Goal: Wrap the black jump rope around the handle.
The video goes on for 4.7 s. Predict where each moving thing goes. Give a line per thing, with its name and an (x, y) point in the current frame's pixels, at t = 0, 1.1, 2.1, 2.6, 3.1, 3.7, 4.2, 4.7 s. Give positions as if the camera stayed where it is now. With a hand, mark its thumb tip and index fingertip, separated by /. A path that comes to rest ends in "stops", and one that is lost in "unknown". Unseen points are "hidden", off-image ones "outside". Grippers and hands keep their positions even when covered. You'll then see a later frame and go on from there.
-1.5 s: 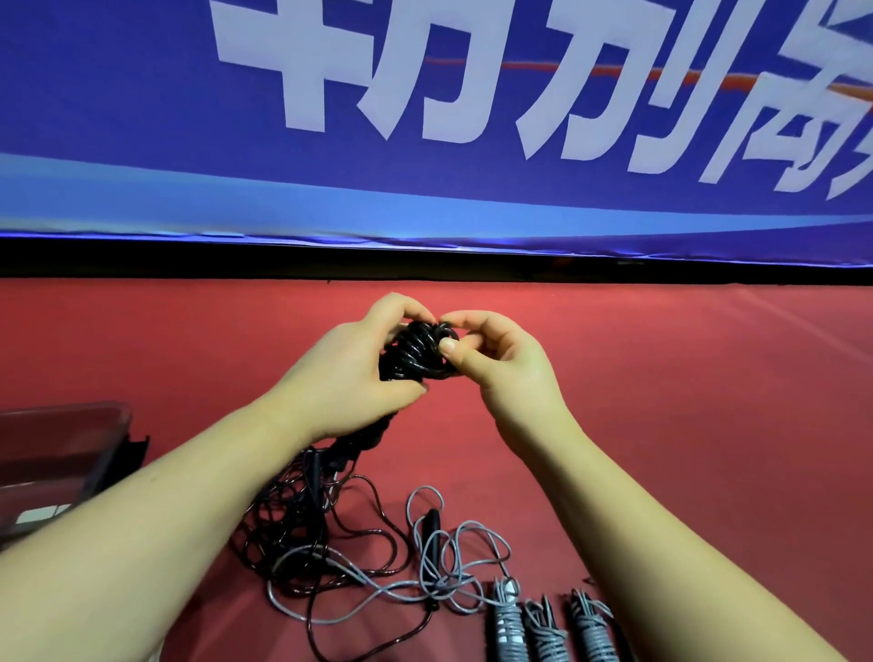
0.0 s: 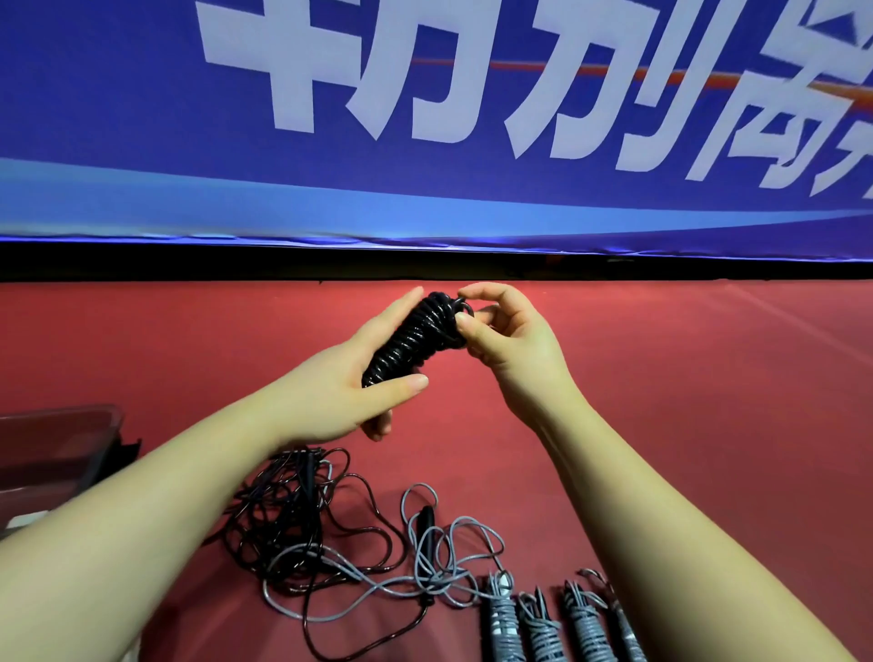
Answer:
coiled black jump rope: (406, 348) (414, 339) (390, 358) (389, 369) (396, 368) (399, 376) (397, 382) (392, 379)
left hand: (423, 380)/(425, 284) (421, 351)/(437, 286) (397, 378)/(415, 313) (393, 399)/(412, 328) (397, 399)/(394, 332) (400, 401)/(404, 335) (415, 404)/(410, 320) (421, 410)/(425, 323)
right hand: (453, 321)/(458, 300) (486, 289)/(477, 281) (446, 317)/(456, 327) (446, 317)/(443, 319) (426, 326)/(428, 324) (423, 344)/(419, 339) (427, 343)/(426, 340) (431, 340)/(435, 342)

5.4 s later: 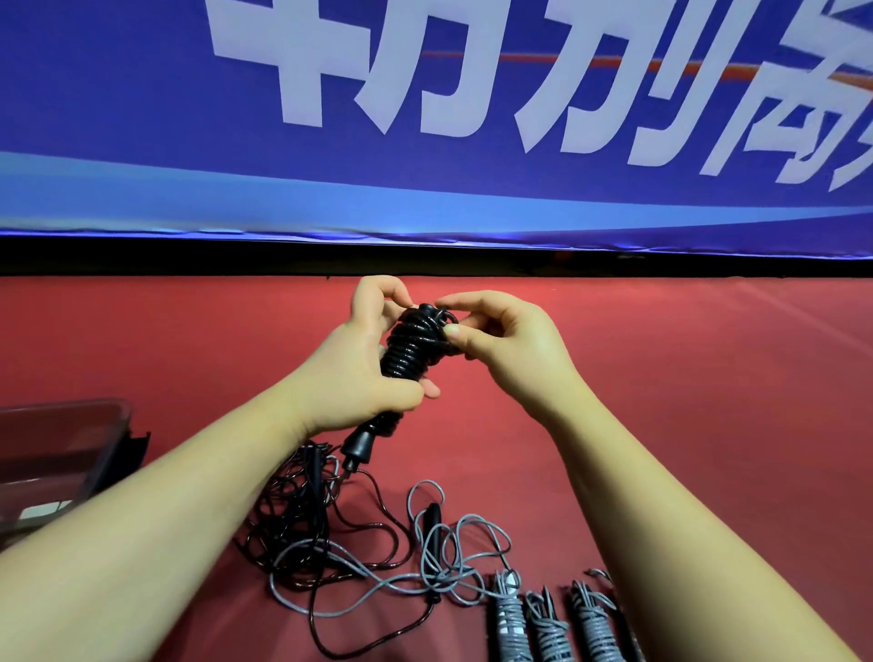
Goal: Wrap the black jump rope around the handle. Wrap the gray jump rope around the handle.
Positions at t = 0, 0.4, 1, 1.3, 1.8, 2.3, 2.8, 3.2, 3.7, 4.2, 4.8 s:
coiled black jump rope: (402, 366) (407, 372) (415, 360) (423, 351) (415, 344) (410, 368) (433, 435) (417, 650) outside stops
gray jump rope with black handles: (421, 557) (421, 557) (421, 557) (421, 557) (421, 557) (421, 557) (421, 557) (421, 557) (428, 555) (413, 426) (386, 452)
left hand: (419, 387)/(412, 308) (426, 403)/(454, 320) (428, 395)/(430, 317) (440, 378)/(437, 310) (427, 366)/(441, 298) (439, 398)/(413, 335) (463, 449)/(450, 431) (432, 640)/(418, 629) outside (424, 468)/(411, 430) (376, 361)/(386, 383)
right hand: (446, 328)/(433, 304) (450, 345)/(458, 333) (452, 339)/(449, 314) (460, 321)/(466, 317) (460, 329)/(509, 322) (445, 332)/(434, 324) (449, 346)/(458, 364) (458, 575)/(462, 577) (455, 593)/(451, 573) (473, 332)/(469, 364) (424, 454)/(446, 446)

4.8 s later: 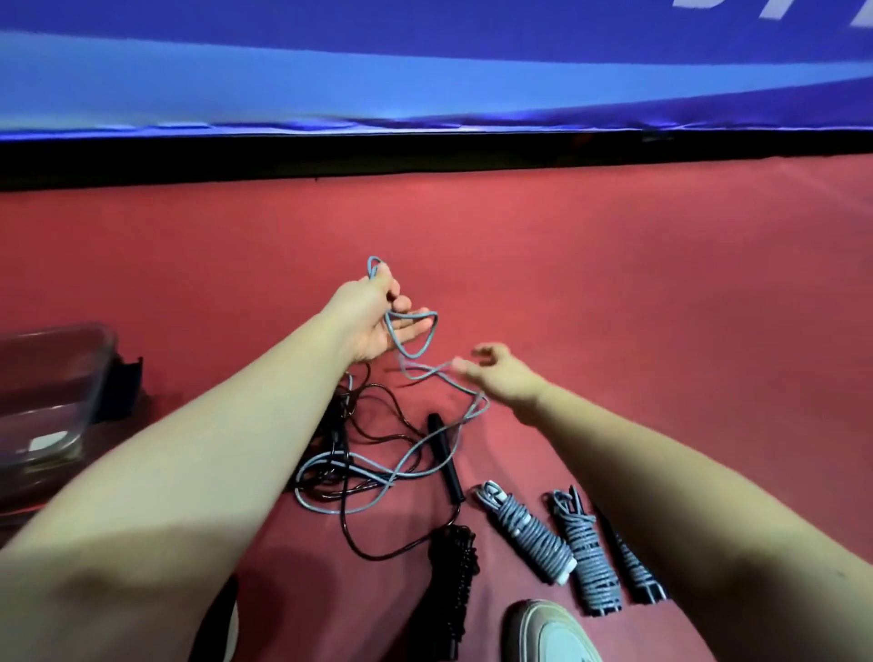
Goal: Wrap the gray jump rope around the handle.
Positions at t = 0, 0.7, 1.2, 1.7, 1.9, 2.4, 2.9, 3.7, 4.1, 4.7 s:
gray jump rope with black handles: (406, 366) (344, 401) (337, 382) (390, 374) (385, 384) (356, 278) (352, 327) (347, 333) (337, 349) (320, 335)
tangled black jump rope: (348, 434) (348, 434) (322, 427) (336, 426) (339, 435) (313, 423) (339, 450) stops
left hand: (384, 262)/(398, 288) (351, 318)/(353, 339) (341, 312)/(344, 330) (383, 377)/(396, 377) (363, 386)/(375, 390) (378, 281)/(359, 297) (357, 301)/(350, 326) (348, 315)/(345, 332) (360, 274)/(362, 287) (397, 259)/(395, 267)
right hand: (446, 365)/(467, 356) (407, 462)/(397, 446) (383, 360)/(395, 355) (454, 390)/(443, 374) (475, 398)/(466, 391) (459, 231)/(455, 223) (472, 310)/(449, 276) (503, 221)/(508, 207) (483, 361)/(434, 326) (406, 336)/(431, 247)

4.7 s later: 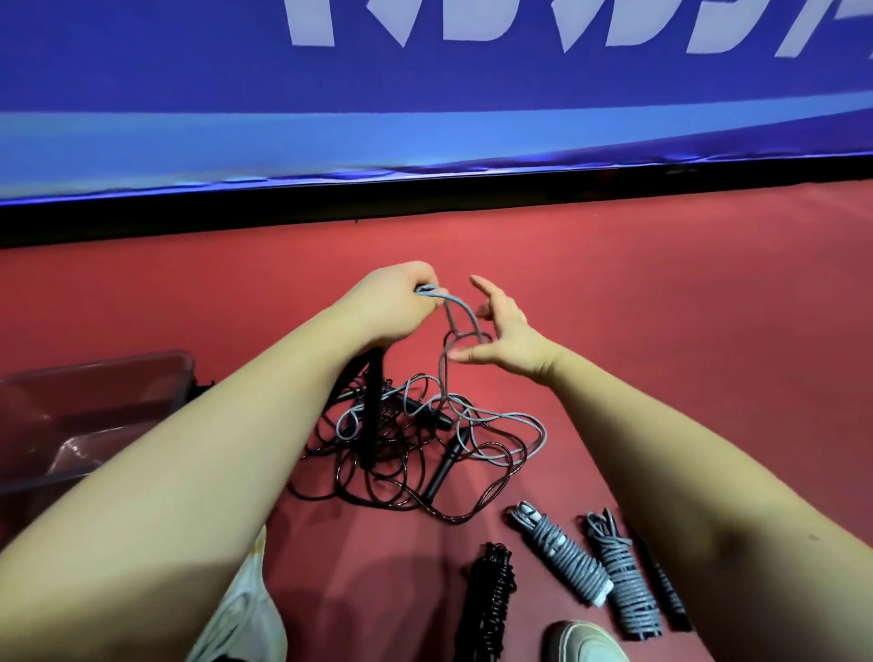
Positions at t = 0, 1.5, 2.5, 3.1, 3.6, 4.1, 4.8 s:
gray jump rope with black handles: (382, 355) (410, 315) (399, 355) (397, 317) (419, 312) (411, 319) (381, 289)
left hand: (440, 292)/(439, 299) (390, 233)/(409, 263) (437, 317)/(422, 303) (405, 334)/(400, 326) (420, 335)/(436, 311) (429, 314)/(447, 280) (371, 260)/(373, 255)
right hand: (446, 359)/(467, 281) (590, 94)/(562, 114) (452, 299)/(450, 343) (463, 284)/(456, 262) (479, 261)/(457, 264) (482, 250)/(471, 272) (436, 304)/(438, 326)

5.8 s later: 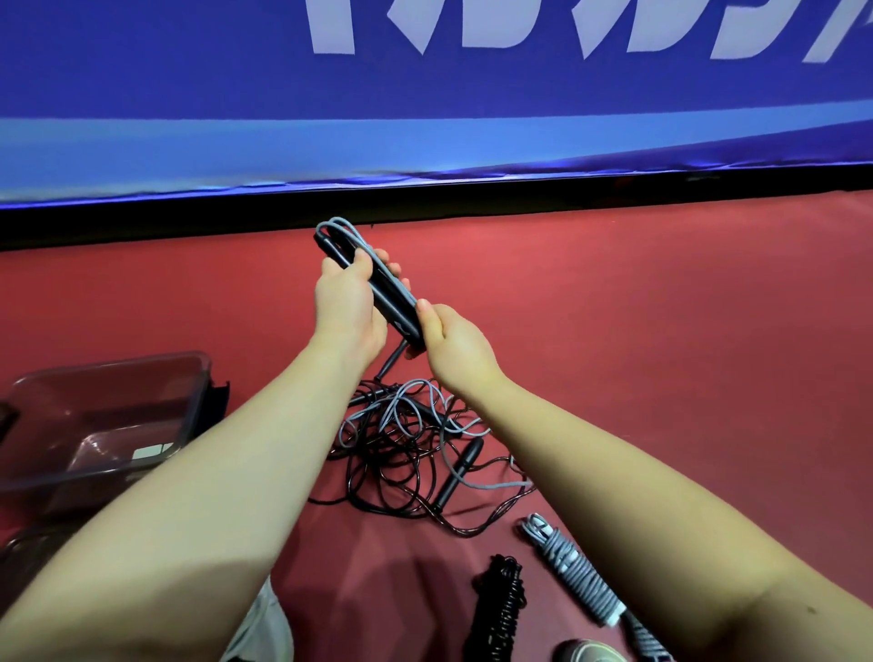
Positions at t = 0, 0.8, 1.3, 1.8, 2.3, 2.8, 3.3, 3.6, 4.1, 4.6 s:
gray jump rope with black handles: (375, 284) (407, 326) (414, 415) (426, 411) (409, 411) (440, 420) (405, 374) (380, 370) (393, 376) (445, 399)
left hand: (363, 257)/(370, 251) (321, 236)/(347, 240) unknown
right hand: (420, 297)/(410, 325) (451, 294)/(452, 301) (443, 350)/(441, 347) (450, 350)/(450, 343) (491, 335)/(479, 339) (486, 348)/(493, 368) (506, 355)/(497, 378) (490, 373)/(494, 369) (504, 368)/(487, 371) (473, 340)/(502, 359)

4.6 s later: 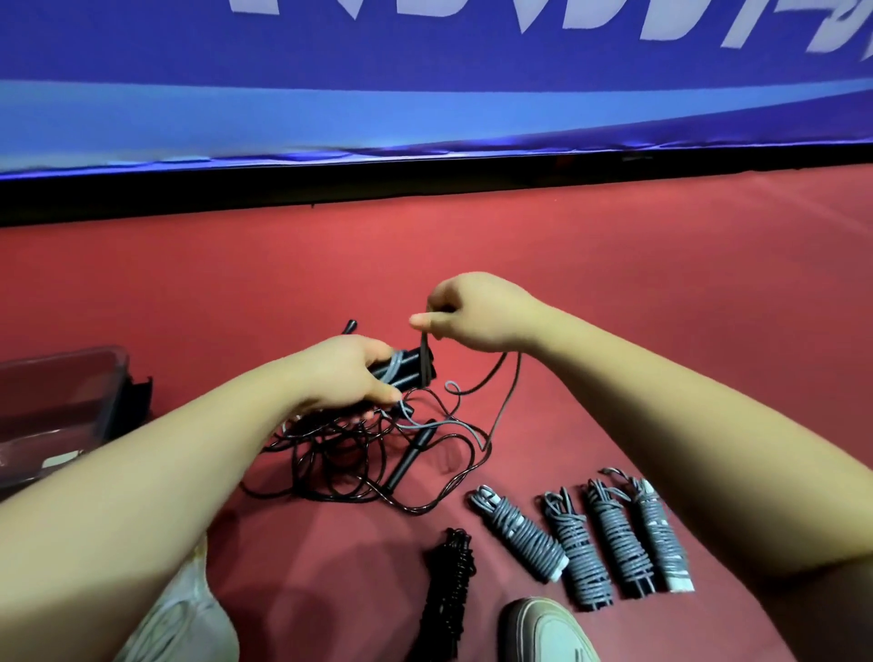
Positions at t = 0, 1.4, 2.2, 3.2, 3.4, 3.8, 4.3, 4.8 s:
gray jump rope with black handles: (382, 379) (334, 323) (385, 348) (378, 310) (354, 308) (329, 291) (363, 307) (408, 391)
left hand: (397, 396)/(409, 378) (362, 307)/(364, 299) (391, 366)/(392, 350) (406, 305)/(403, 264) (383, 296)/(388, 287) (355, 274)/(354, 267) (375, 320)/(374, 284) (415, 415)/(391, 394)
right hand: (407, 317)/(438, 335) (400, 314)/(388, 332) (398, 302)/(410, 302) (414, 308)/(413, 293) (414, 306)/(404, 318) (406, 313)/(390, 322) (381, 301)/(393, 310) (399, 345)/(414, 323)

